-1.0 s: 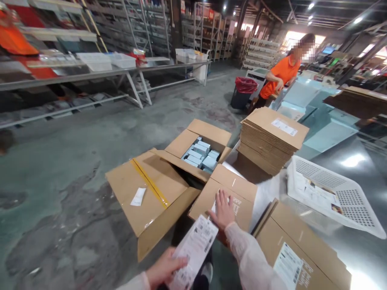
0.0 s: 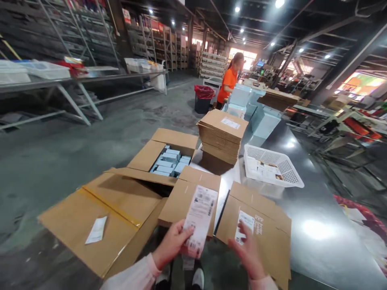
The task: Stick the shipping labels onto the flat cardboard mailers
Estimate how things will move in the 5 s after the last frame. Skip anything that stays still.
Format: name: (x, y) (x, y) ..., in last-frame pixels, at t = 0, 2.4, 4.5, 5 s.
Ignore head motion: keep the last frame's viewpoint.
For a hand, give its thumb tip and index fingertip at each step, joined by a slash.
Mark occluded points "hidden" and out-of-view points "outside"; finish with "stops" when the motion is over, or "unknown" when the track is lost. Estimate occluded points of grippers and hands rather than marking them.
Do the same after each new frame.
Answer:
strip of white shipping labels: (199, 219) (180, 229) (176, 200) (176, 192)
flat brown cardboard mailer: (189, 200) (260, 225) (264, 225) (264, 225)
flat brown cardboard mailer: hidden (195, 202) (199, 198) (208, 196)
left hand: (196, 228)/(198, 226) (180, 219)/(185, 221) (178, 193)/(181, 195) (177, 194)/(178, 197)
right hand: (223, 239)/(227, 221) (224, 213)/(222, 214) (204, 210)/(209, 205) (228, 210)/(232, 207)

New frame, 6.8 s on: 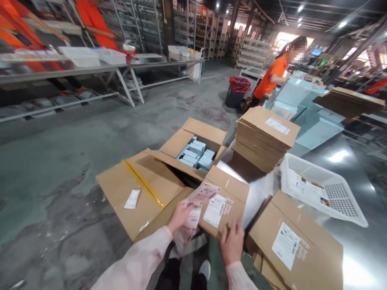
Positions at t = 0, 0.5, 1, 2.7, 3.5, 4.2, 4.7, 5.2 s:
strip of white shipping labels: (193, 211) (209, 215) (229, 248) (200, 199) (212, 255) (184, 252) (194, 230) (205, 205)
flat brown cardboard mailer: (221, 204) (258, 216) (313, 265) (313, 265) hidden hidden hidden hidden
flat brown cardboard mailer: hidden (218, 182) (218, 182) (228, 204) (295, 253) stops
flat brown cardboard mailer: hidden hidden hidden hidden (216, 201) (216, 201) (220, 204) (288, 246)
left hand: (195, 204)/(194, 202) (209, 198)/(214, 198) (225, 255)/(223, 242) (206, 198)/(205, 199) (214, 240)/(212, 242) (177, 267)/(181, 267) unknown
right hand: (222, 231)/(225, 220) (282, 245)/(289, 240) (222, 247)/(216, 238) unknown

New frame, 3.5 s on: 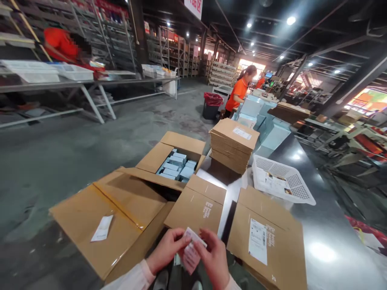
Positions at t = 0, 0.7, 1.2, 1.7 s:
strip of white shipping labels: (192, 250) (168, 263) (176, 236) (184, 207)
flat brown cardboard mailer: (197, 206) (197, 206) (201, 207) (256, 228)
left hand: (193, 236)/(193, 240) (160, 279)/(165, 280) unknown
right hand: (193, 242)/(194, 233) (189, 203)/(199, 191) (211, 221)/(219, 221) (271, 242)/(281, 238)

